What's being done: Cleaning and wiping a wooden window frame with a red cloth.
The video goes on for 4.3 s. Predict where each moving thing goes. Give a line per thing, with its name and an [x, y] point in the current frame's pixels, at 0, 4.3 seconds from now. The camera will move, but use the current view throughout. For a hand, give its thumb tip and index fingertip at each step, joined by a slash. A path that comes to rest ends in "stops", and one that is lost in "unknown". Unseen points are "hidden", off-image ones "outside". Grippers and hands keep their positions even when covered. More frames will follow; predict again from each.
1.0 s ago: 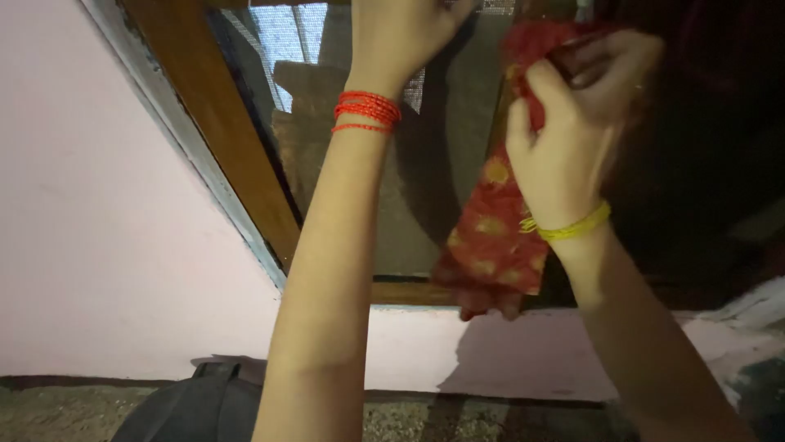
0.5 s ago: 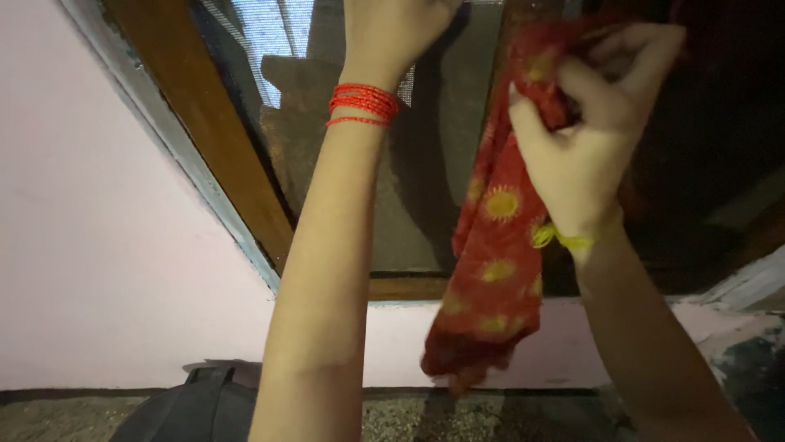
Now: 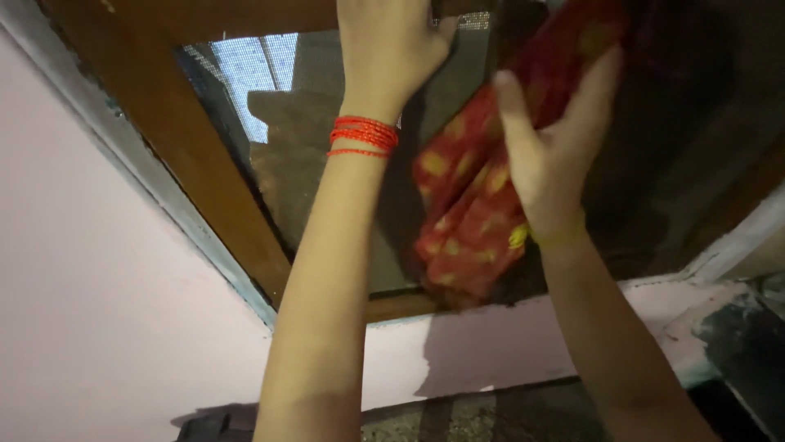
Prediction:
red cloth with yellow motifs: [488, 166] [478, 182]
left hand: [452, 16]/[428, 3] outside
right hand: [498, 77]/[547, 48] [493, 92]/[510, 46]

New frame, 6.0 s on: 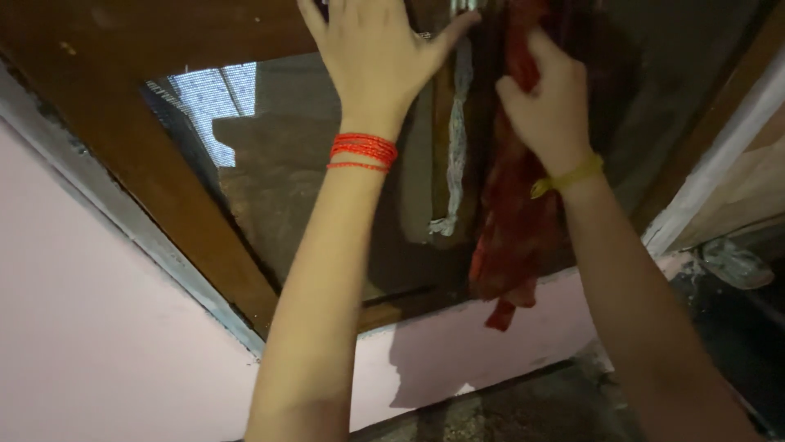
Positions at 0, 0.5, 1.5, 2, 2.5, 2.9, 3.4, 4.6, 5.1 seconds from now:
red cloth with yellow motifs: [513, 184] [496, 183] [509, 177] [510, 188] [529, 166] [546, 147] [494, 166] [523, 128] [532, 142]
right hand: [506, 79]/[513, 44] [487, 76]/[494, 31] [501, 37]/outside [492, 65]/[495, 20] unknown

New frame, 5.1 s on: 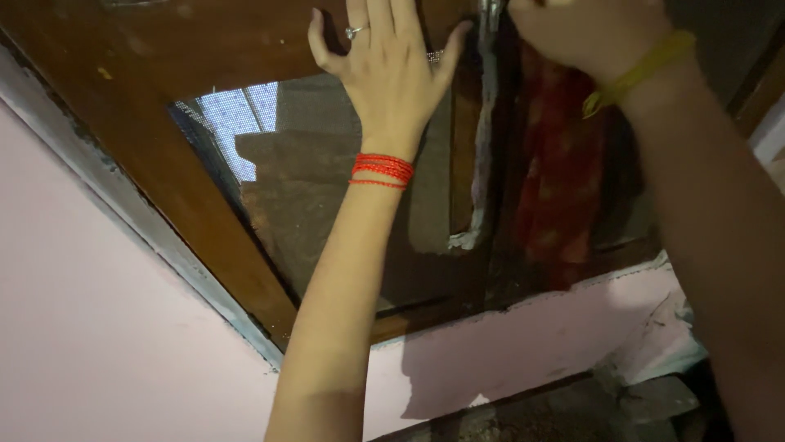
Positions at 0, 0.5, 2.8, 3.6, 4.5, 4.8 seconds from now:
red cloth with yellow motifs: [553, 152] [564, 168] [560, 97] [566, 82] [550, 46] [545, 84]
left hand: [460, 14]/outside [476, 24]/outside outside outside outside outside

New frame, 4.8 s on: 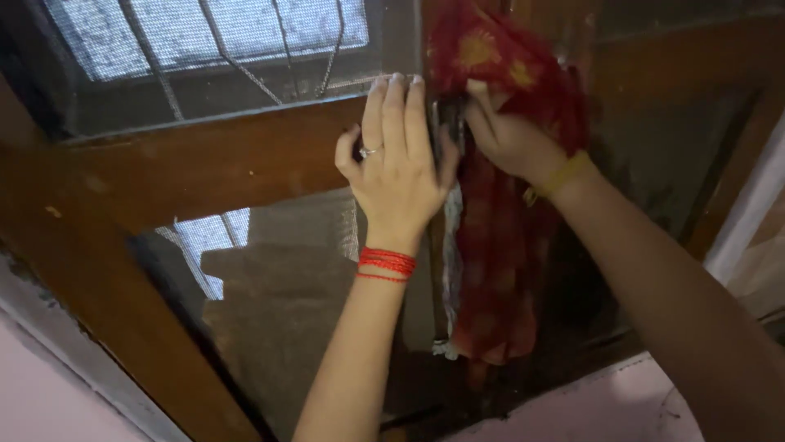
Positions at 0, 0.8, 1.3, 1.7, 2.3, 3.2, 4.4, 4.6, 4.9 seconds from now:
red cloth with yellow motifs: [503, 190] [493, 181] [488, 176] [473, 193] [495, 214] [492, 282] [529, 233] [538, 222] [547, 220]
left hand: [440, 122]/[413, 78] [445, 114]/[418, 71] [437, 114]/[412, 70] [432, 119]/[405, 75] [424, 122]/[399, 79] [419, 126]/[395, 82] [401, 128]/[378, 88] stops

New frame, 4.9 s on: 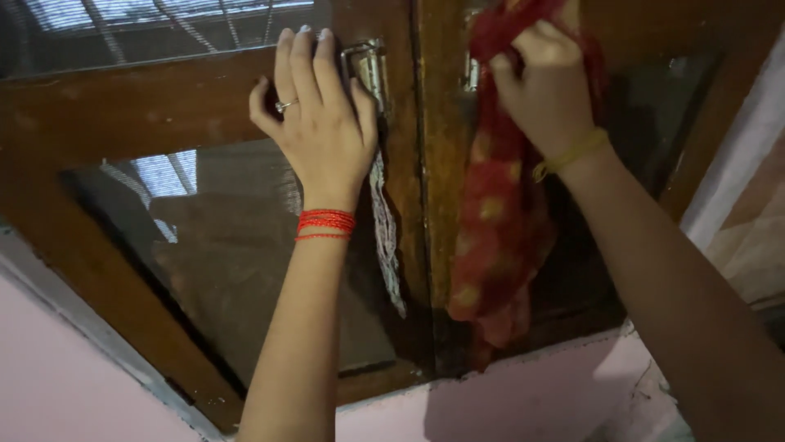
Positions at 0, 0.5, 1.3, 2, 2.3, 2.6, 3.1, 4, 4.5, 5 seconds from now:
red cloth with yellow motifs: [503, 182] [487, 206] [517, 159] [512, 163] [532, 163] [595, 168] [538, 130] [504, 165] [571, 172] [686, 173]
left hand: [350, 78]/[323, 34] [351, 72]/[325, 31] [362, 73]/[325, 30] [358, 78]/[333, 34] [347, 77]/[324, 31] [361, 80]/[332, 34] [366, 81]/[330, 36] [366, 94]/[319, 45] [399, 90]/[359, 52] [600, 55]/outside
right hand: [505, 53]/[503, 47] [492, 109]/[497, 108] [508, 24]/[500, 19] [523, 28]/[517, 34] [548, 52]/[553, 69] [658, 3]/[648, 19] [493, 106]/[492, 108] [492, 76]/[511, 95] [598, 67]/[617, 54] [709, 67]/[710, 70]

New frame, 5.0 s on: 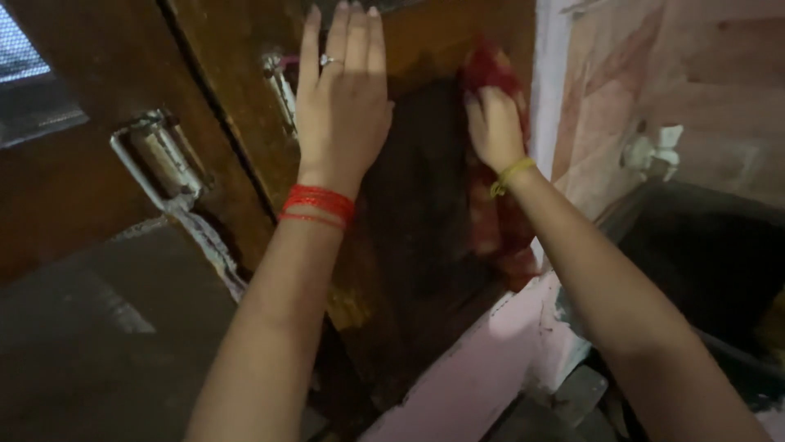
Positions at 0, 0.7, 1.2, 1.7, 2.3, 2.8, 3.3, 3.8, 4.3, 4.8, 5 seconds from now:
red cloth with yellow motifs: [491, 178] [483, 180] [493, 187] [471, 194] [459, 207] [466, 202] [447, 182] [357, 200] [312, 227] [354, 251] [376, 261]
left hand: [386, 91]/[370, 7] [403, 90]/[358, 13] [406, 101]/[357, 19] [362, 116]/[303, 33] [337, 122]/[263, 43] [326, 118]/[245, 36] [312, 115]/[233, 38] [72, 92]/[126, 27] [175, 84]/[160, 37] [227, 66]/[249, 62] [285, 82]/[314, 88]
right hand: [480, 92]/[482, 94] [489, 84]/[492, 81] [482, 94]/[482, 92] [456, 105]/[464, 114] [440, 116]/[449, 131] [427, 114]/[429, 132] [417, 29]/[413, 36] [232, 63]/[254, 92] [219, 64]/[230, 81] [313, 73]/[279, 91] [319, 96]/[303, 124]

